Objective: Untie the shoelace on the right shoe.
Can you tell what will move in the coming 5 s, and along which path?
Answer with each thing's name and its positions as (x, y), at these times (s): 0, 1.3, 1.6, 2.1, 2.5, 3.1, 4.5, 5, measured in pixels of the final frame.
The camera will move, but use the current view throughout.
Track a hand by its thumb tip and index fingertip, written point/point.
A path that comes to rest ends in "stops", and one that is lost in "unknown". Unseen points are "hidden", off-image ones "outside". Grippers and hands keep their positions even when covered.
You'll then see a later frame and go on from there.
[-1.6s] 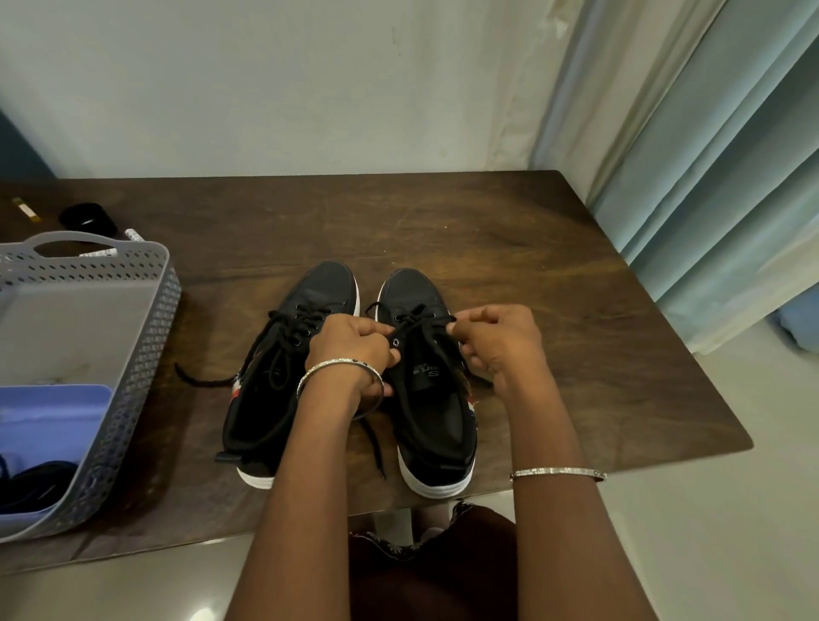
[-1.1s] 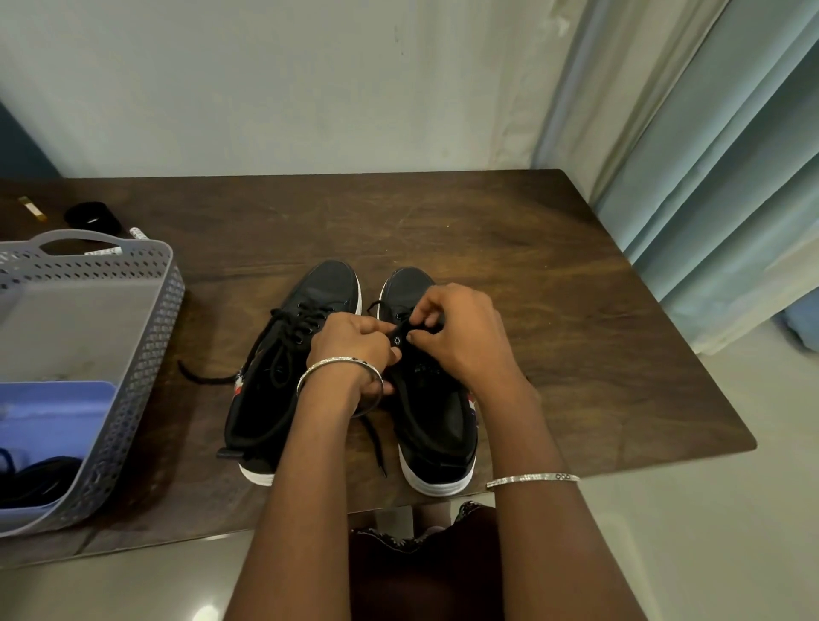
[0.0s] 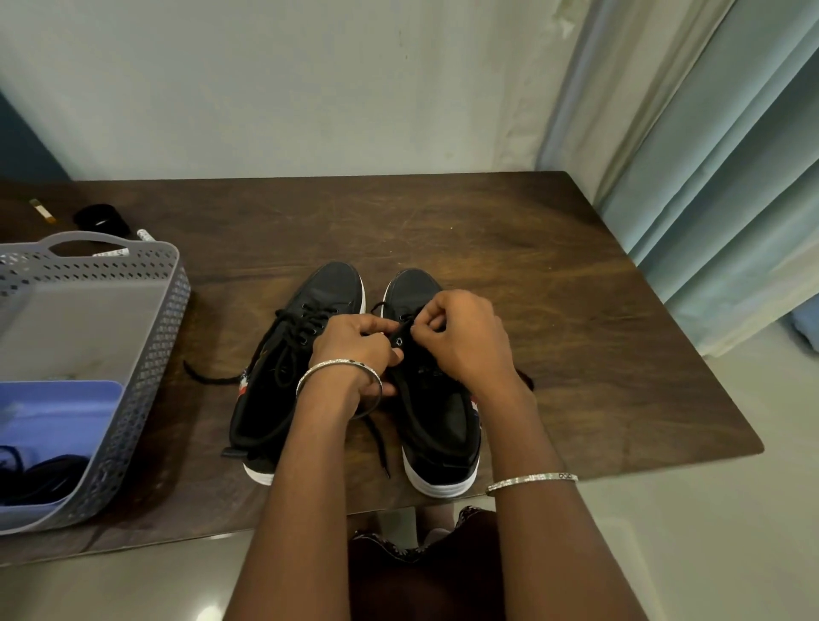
black shoelace: (412, 327) (425, 315) (413, 323) (422, 324) (435, 321) (410, 326) (421, 320) (438, 323)
left hand: (399, 355)/(407, 326) (397, 356)/(407, 329) (398, 354)/(406, 328) (397, 354)/(407, 329) (396, 355)/(407, 328) (395, 355)/(405, 327) (386, 319)/(392, 308) (425, 320)/(433, 321)
right hand: (418, 322)/(417, 326) (435, 314)/(433, 292) (421, 311)/(420, 317) (420, 328)/(419, 308) (458, 306)/(459, 308) (411, 321)/(414, 314) (454, 366)/(462, 355) (455, 364)/(461, 353)

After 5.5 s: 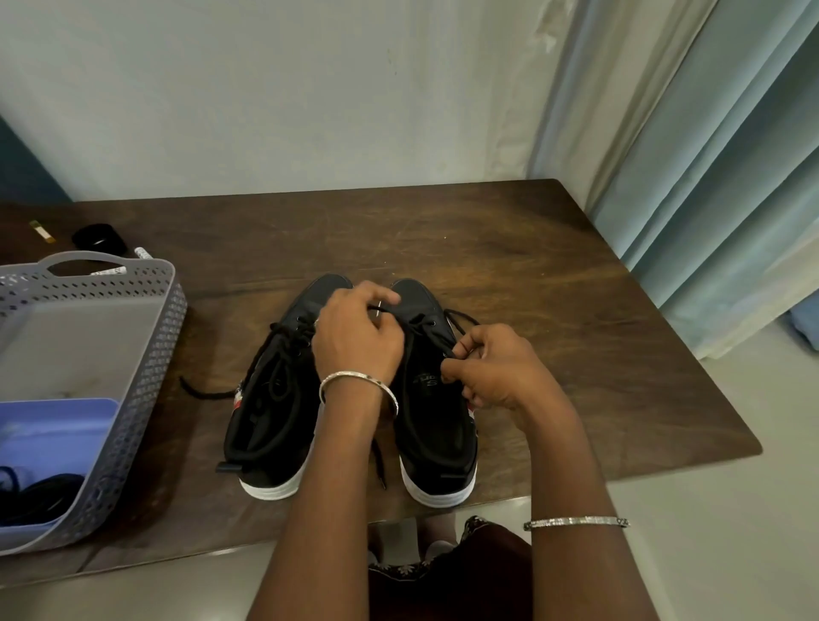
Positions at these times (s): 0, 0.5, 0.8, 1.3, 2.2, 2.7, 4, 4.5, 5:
black shoelace: (415, 327) (417, 325) (409, 328) (431, 332) (426, 331) (414, 328) stops
left hand: (378, 314)/(398, 294) (391, 304)/(400, 314) (365, 310)/(370, 305) (414, 325)/(419, 329) (407, 332)/(416, 335) (367, 305)/(379, 289) (398, 335)/(397, 332) (398, 336)/(400, 341) (376, 317)/(382, 317)

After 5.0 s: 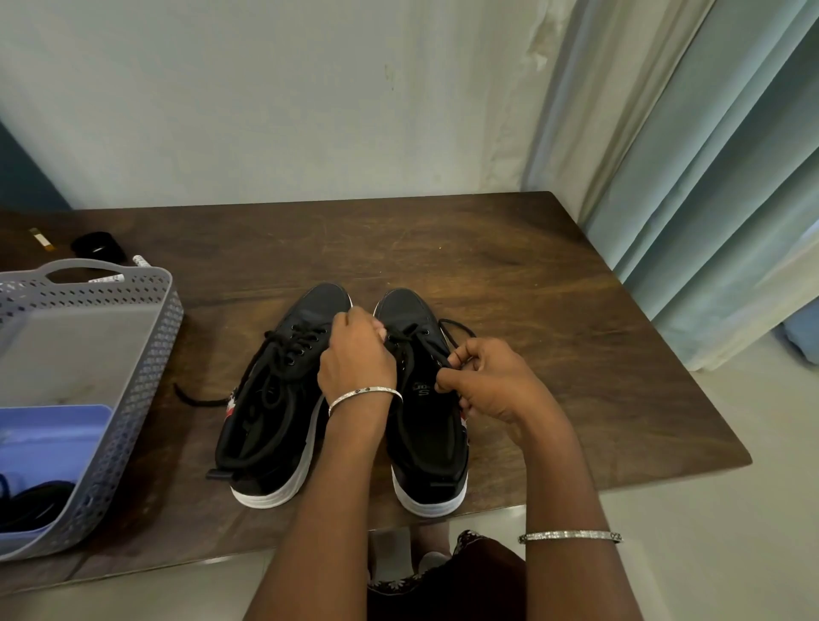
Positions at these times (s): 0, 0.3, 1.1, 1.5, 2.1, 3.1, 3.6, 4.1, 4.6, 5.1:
black shoelace: (407, 338) (405, 338) (405, 338) (416, 340) (404, 336) (405, 332) (409, 337) (395, 330) (408, 340) (383, 327)
left hand: (368, 328)/(375, 328) (364, 319)/(370, 309) (356, 321)/(372, 319) (398, 326)/(400, 337) (370, 327)/(381, 327) (375, 322)/(388, 335) (395, 339)/(401, 321) (360, 317)/(368, 311) (395, 336)/(400, 332) (336, 319)/(347, 315)
right hand: (437, 383)/(444, 370) (437, 385)/(443, 373) (437, 385)/(443, 373) (436, 385)/(442, 373) (437, 385)/(442, 372) (440, 387)/(445, 374) (433, 381)/(439, 375) (443, 382)/(447, 380) (423, 386)/(437, 381) (434, 396)/(444, 387)

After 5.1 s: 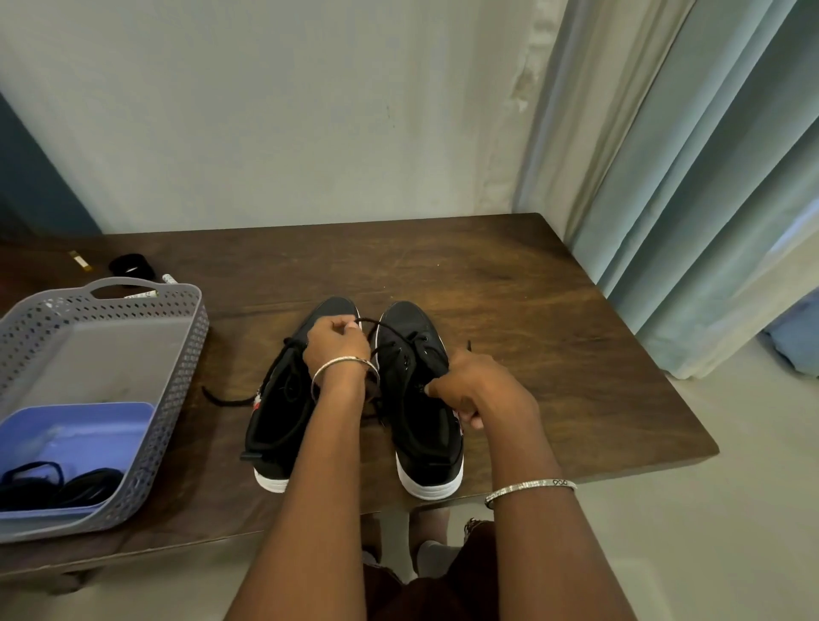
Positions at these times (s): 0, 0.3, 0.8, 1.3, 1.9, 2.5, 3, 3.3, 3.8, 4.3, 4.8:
black shoelace: (388, 333) (402, 339) (394, 335) (396, 343) (380, 336) (404, 334) (400, 343) (369, 371) (376, 337) (387, 346) (396, 339)
left hand: (346, 325)/(356, 322) (389, 330)/(399, 320) (373, 324)/(379, 325) (390, 320)/(398, 300) (344, 316)/(353, 311) (416, 331)/(415, 310) (399, 322)/(401, 340) (346, 305)/(364, 321) (403, 366)/(390, 351) (387, 355)/(385, 351) (387, 356)/(382, 351)
right hand: (433, 391)/(441, 385) (434, 390)/(438, 388) (419, 382)/(437, 399) (421, 383)/(439, 397) (421, 383)/(439, 396) (420, 385)/(435, 398) (421, 385)/(435, 397) (426, 384)/(438, 394) (424, 365)/(434, 372) (402, 351)/(397, 341) (424, 333)/(426, 311)

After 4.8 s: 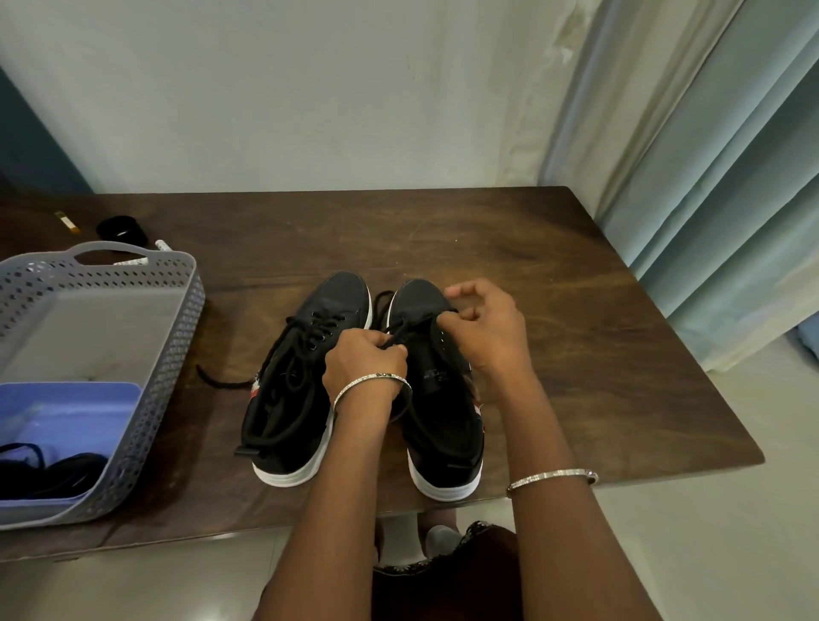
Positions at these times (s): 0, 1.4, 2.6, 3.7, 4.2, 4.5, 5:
black shoelace: (412, 324) (420, 325) (406, 324) (419, 316) (441, 325) (446, 328) (484, 330)
left hand: (401, 342)/(395, 336) (400, 342)/(394, 337) (399, 343)/(396, 338) (398, 345)/(394, 339) (403, 342)/(391, 331) (425, 345)/(402, 335) (431, 366)/(401, 351)
right hand: (443, 317)/(447, 293) (455, 314)/(478, 288) (414, 331)/(410, 310) (432, 301)/(431, 305) (476, 315)/(510, 290) (454, 318)/(450, 328) (529, 291)/(525, 290)

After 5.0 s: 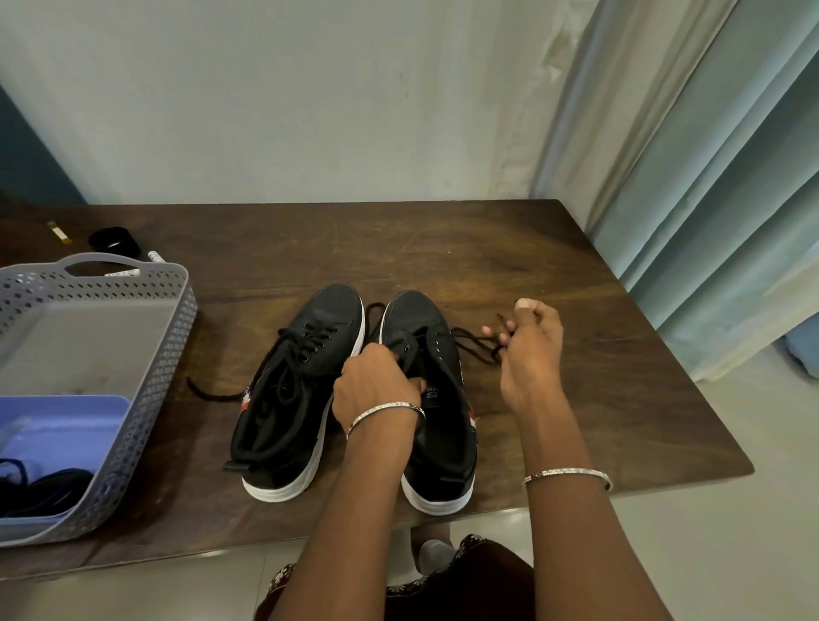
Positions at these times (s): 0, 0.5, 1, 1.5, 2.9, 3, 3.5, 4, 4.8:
black shoelace: (476, 342) (472, 332) (481, 342) (482, 339) (474, 347) (482, 354) (493, 356) (485, 352) (413, 328)
left hand: (424, 378)/(394, 362) (424, 379)/(395, 362) (424, 379)/(400, 363) (425, 381)/(400, 363) (424, 381)/(398, 364) (424, 382)/(398, 363) (437, 338)/(408, 338) (440, 309)/(442, 301) (371, 295)/(368, 282)
right hand: (520, 303)/(516, 302) (459, 326)/(454, 333) (462, 322)/(466, 320) (495, 306)/(479, 312) (471, 318)/(470, 322) (497, 303)/(487, 306) (507, 295)/(501, 298) (471, 299)/(470, 305) (408, 322)/(400, 335)

